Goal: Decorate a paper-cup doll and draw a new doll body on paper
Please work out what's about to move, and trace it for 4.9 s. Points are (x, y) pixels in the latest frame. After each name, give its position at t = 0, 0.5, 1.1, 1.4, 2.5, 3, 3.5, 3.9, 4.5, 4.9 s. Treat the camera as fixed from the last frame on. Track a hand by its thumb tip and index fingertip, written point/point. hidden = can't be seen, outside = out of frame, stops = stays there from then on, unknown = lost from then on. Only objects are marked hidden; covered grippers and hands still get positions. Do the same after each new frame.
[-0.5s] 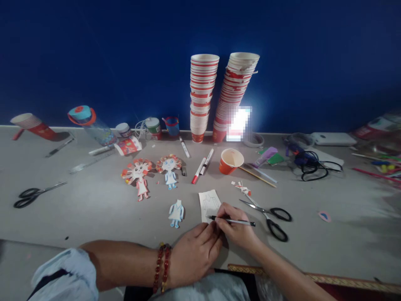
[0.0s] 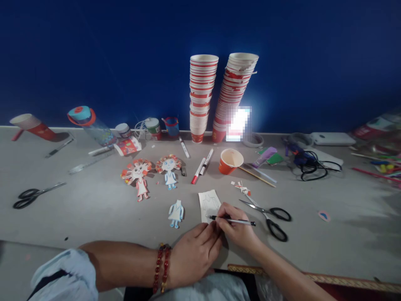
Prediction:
black and clear pen: (232, 221) (232, 221) (233, 220) (234, 220) (237, 221) (238, 221) (239, 221) (239, 218) (241, 220) (242, 220)
right hand: (221, 218)/(222, 222) (221, 218)/(221, 222) (222, 218)/(223, 222) (223, 217)/(223, 223) (225, 217)/(227, 223) (225, 217)/(227, 223) (226, 216)/(228, 224) stops

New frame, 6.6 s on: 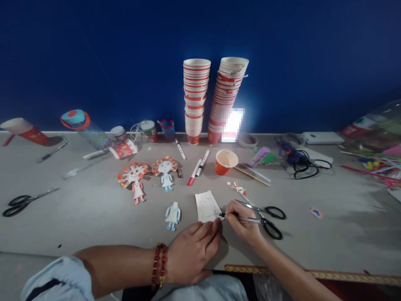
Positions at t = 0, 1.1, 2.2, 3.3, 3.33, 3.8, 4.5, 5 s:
black and clear pen: (241, 218) (242, 217) (243, 217) (238, 226) (236, 227) (242, 224) (233, 225) (232, 225)
left hand: (215, 277)/(223, 232) (215, 277)/(222, 233) (214, 276)/(222, 232) (215, 275)/(221, 232) (215, 275)/(221, 233) (213, 276)/(219, 237) (213, 277)/(218, 238) (213, 262)/(218, 238)
right hand: (229, 213)/(231, 222) (229, 212)/(232, 220) (229, 211)/(232, 220) (221, 219)/(221, 216) (220, 220)/(219, 218) (223, 216)/(224, 214) (220, 219)/(222, 227) (219, 220)/(221, 226)

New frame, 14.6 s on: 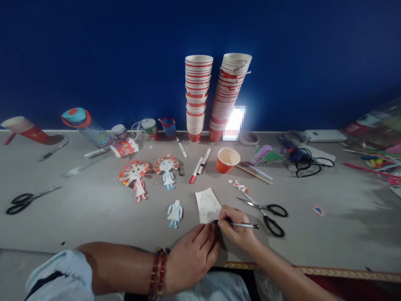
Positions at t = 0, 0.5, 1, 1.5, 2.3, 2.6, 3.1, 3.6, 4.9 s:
black and clear pen: (235, 224) (237, 223) (238, 218) stops
left hand: (215, 258)/(220, 238) (215, 259)/(220, 238) (216, 268)/(221, 233) (217, 270)/(222, 232) (217, 267)/(222, 232) stops
right hand: (222, 220)/(225, 227) (223, 219)/(226, 226) (223, 212)/(223, 212) (227, 213)/(230, 219) stops

